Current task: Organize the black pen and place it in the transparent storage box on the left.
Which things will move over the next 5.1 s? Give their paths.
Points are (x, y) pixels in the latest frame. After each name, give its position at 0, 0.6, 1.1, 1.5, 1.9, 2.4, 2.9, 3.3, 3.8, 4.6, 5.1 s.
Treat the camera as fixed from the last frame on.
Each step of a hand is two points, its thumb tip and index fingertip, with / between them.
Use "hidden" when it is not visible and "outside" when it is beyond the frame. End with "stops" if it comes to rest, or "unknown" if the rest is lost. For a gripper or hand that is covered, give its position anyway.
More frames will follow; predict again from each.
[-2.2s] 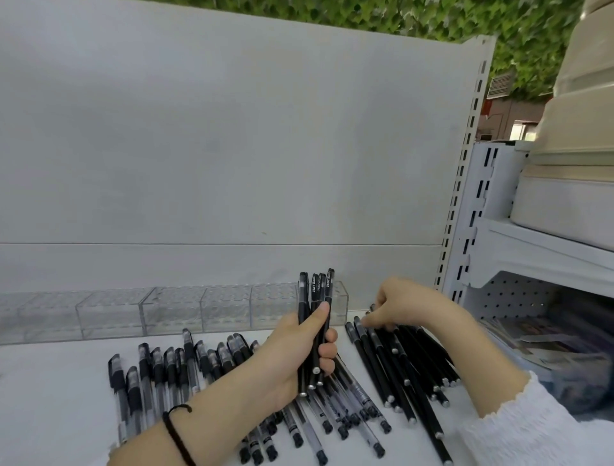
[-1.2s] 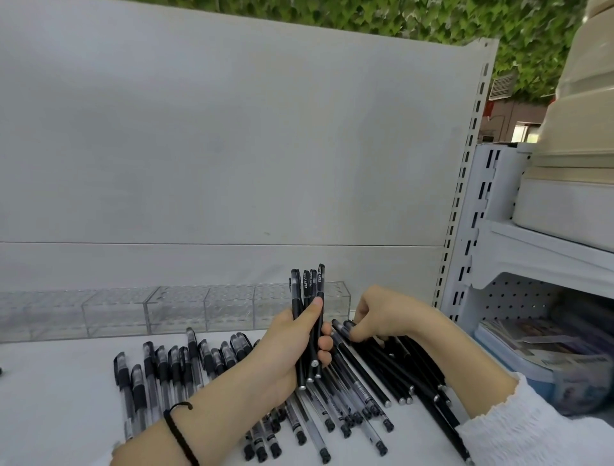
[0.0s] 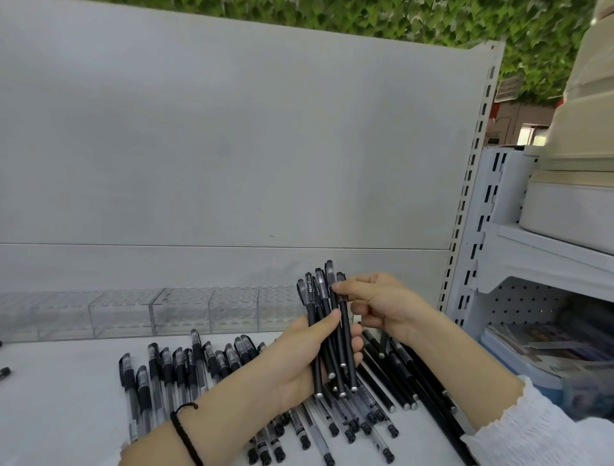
bunch of black pens: (327, 331) (301, 325) (302, 327) (303, 325) (302, 325) (307, 322) (329, 326) (325, 331) (322, 331) (327, 330) (318, 330)
left hand: (345, 309)/(356, 316) (323, 307)/(326, 309) (324, 309)/(330, 317) (325, 309)/(331, 317) (328, 312)/(330, 314) (332, 307)/(338, 314) (352, 310)/(365, 315) (362, 317)/(352, 328) (356, 316)/(348, 329) (347, 309)/(360, 312) (357, 319)/(351, 330)
right hand: (329, 288)/(337, 294) (348, 322)/(360, 326) (339, 349)/(356, 339) (340, 352)/(342, 334) (343, 334)/(347, 325) (344, 291)/(332, 290) (336, 293)/(342, 288) (356, 281)/(366, 286) (371, 323)/(393, 315) (333, 296)/(344, 304) (346, 312)/(368, 319)

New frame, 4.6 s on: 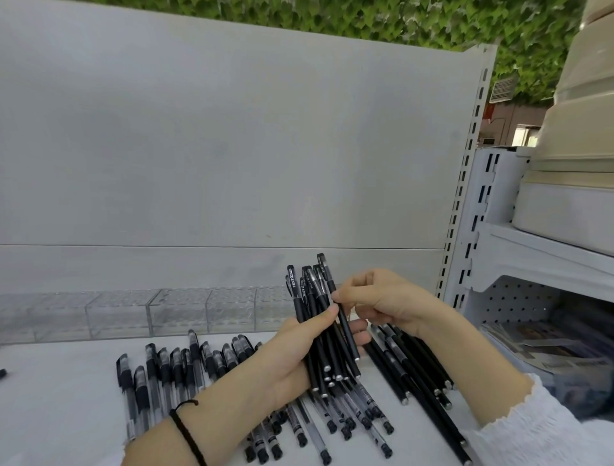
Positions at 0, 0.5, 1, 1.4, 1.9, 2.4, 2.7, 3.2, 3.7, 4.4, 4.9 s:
bunch of black pens: (323, 329) (315, 329) (314, 325) (313, 325) (313, 328) (320, 323) (320, 318) (318, 309) (325, 304) (319, 308) (269, 273)
left hand: (344, 308)/(356, 311) (353, 318)/(348, 329) (355, 321)/(350, 322) (351, 316)/(343, 326) (345, 316)/(351, 322) (343, 307)/(358, 314) (356, 322)/(353, 311) (357, 321)/(354, 302) (366, 327)/(353, 299) (351, 315)/(340, 310) (253, 297)/(252, 284)
right hand: (330, 295)/(340, 303) (342, 311)/(364, 317) (348, 343)/(365, 330) (349, 335)/(358, 318) (351, 302)/(353, 297) (335, 289)/(335, 285) (330, 287)/(330, 277) (331, 269)/(325, 255) (331, 260)/(325, 246) (338, 245)/(330, 236) (297, 311)/(294, 293)

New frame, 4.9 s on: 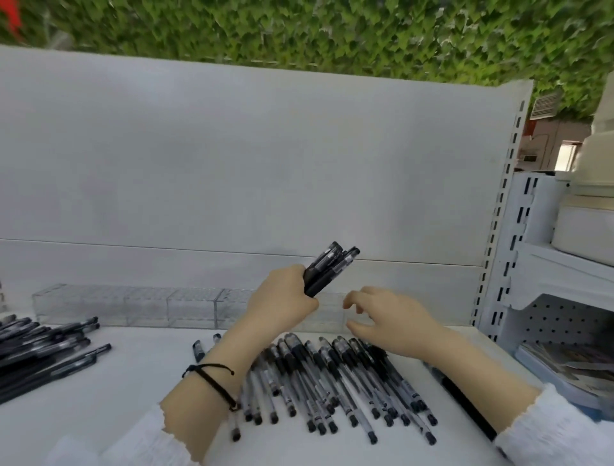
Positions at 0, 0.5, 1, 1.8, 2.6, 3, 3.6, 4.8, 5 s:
bunch of black pens: (312, 281) (107, 335) (94, 351) (77, 358) (77, 358) hidden hidden hidden hidden
bunch of black pens: (460, 399) (460, 399) (460, 399) (460, 399) (460, 399) (460, 399) (457, 372) (383, 333) (382, 334)
left hand: (305, 299)/(304, 288) (82, 340)/(88, 311) (85, 345)/(88, 304) (155, 376)/(143, 355) (408, 316)/(390, 300) (406, 322)/(388, 310) (401, 314)/(402, 331) (381, 295)/(392, 304) (380, 296)/(390, 305)
right hand: (343, 313)/(339, 298) (239, 337)/(238, 312) (173, 342)/(184, 321) (243, 339)/(247, 312) (441, 328)/(432, 309) (421, 333)/(431, 330) (413, 326)/(428, 334) (399, 356)/(411, 347) (396, 360)/(401, 342)

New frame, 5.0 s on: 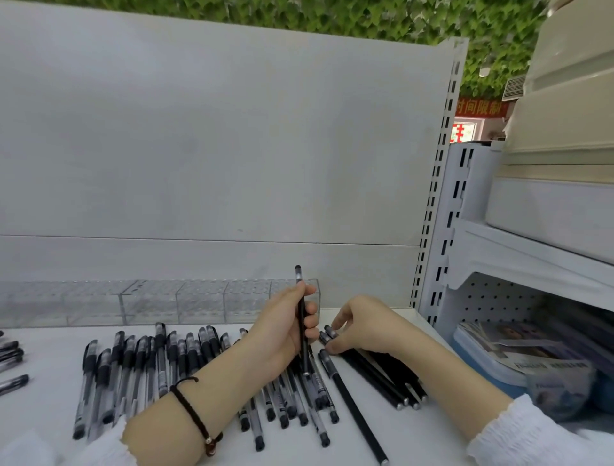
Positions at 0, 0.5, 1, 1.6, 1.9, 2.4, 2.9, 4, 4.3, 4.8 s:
bunch of black pens: (302, 323) (295, 324) (327, 324) (284, 319) (296, 321) (310, 326) (312, 327) (320, 332) (313, 328) (315, 330)
left hand: (304, 282)/(315, 291) (299, 282)/(314, 289) (326, 288)/(350, 306) (283, 285)/(295, 293) (292, 273)/(310, 294) (320, 285)/(333, 303) (327, 289)/(332, 301) (337, 292)/(345, 306) (330, 289)/(328, 306) (331, 291)/(329, 307)
right hand: (320, 349)/(330, 329) (322, 315)/(328, 304) (330, 282)/(329, 280) (310, 355)/(326, 355) (323, 354)/(327, 356) (337, 276)/(332, 276) (341, 320)/(353, 319) (334, 281)/(336, 285) (381, 305)/(396, 308) (374, 327)/(397, 330)

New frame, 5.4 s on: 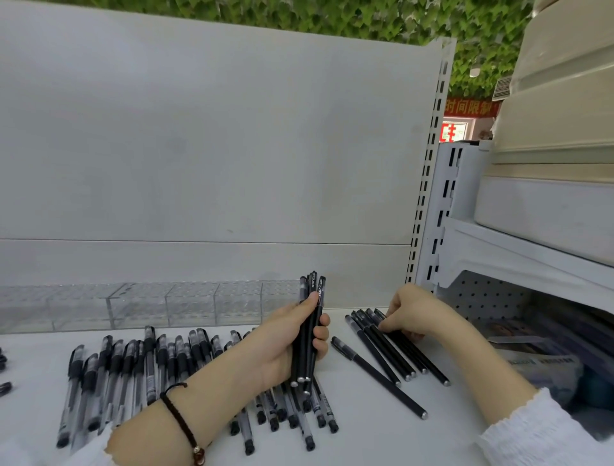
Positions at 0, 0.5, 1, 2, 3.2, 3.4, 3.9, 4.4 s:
bunch of black pens: (307, 331) (314, 333) (323, 330) (307, 336) (305, 335) (309, 334) (318, 334) (301, 326)
left hand: (323, 293)/(323, 308) (331, 298)/(342, 309) (331, 299)/(356, 315) (339, 298)/(328, 308) (330, 291)/(326, 309) (330, 298)/(344, 318) (333, 299)/(351, 318) (328, 297)/(325, 310)
right hand: (379, 326)/(389, 327) (351, 280)/(351, 284) (326, 281)/(329, 289) (344, 280)/(363, 298) (346, 282)/(350, 280) (334, 274)/(335, 279) (321, 286)/(325, 287) (327, 306)/(343, 310)

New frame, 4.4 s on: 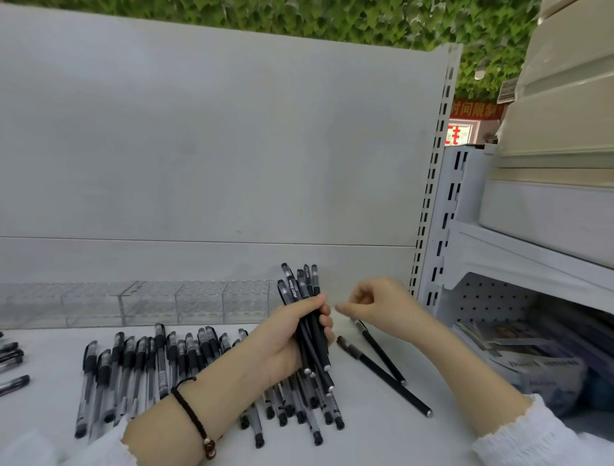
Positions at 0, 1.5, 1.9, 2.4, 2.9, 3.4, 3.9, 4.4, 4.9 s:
bunch of black pens: (308, 325) (310, 326) (309, 328) (333, 324) (348, 279) (348, 301) (322, 275) (59, 326) outside
left hand: (334, 297)/(332, 309) (333, 294)/(335, 306) (331, 296)/(336, 307) (351, 299)/(362, 308) (375, 273)/(367, 266) (372, 302)/(367, 290) (329, 284)/(326, 261) (66, 328)/(75, 296) outside
right hand: (332, 306)/(349, 310) (340, 335)/(347, 328) (345, 300)/(347, 299) (337, 271)/(337, 273) (365, 237)/(368, 229) (360, 271)/(363, 279) (347, 312)/(341, 299) (204, 327)/(204, 307) (57, 356)/(66, 335)

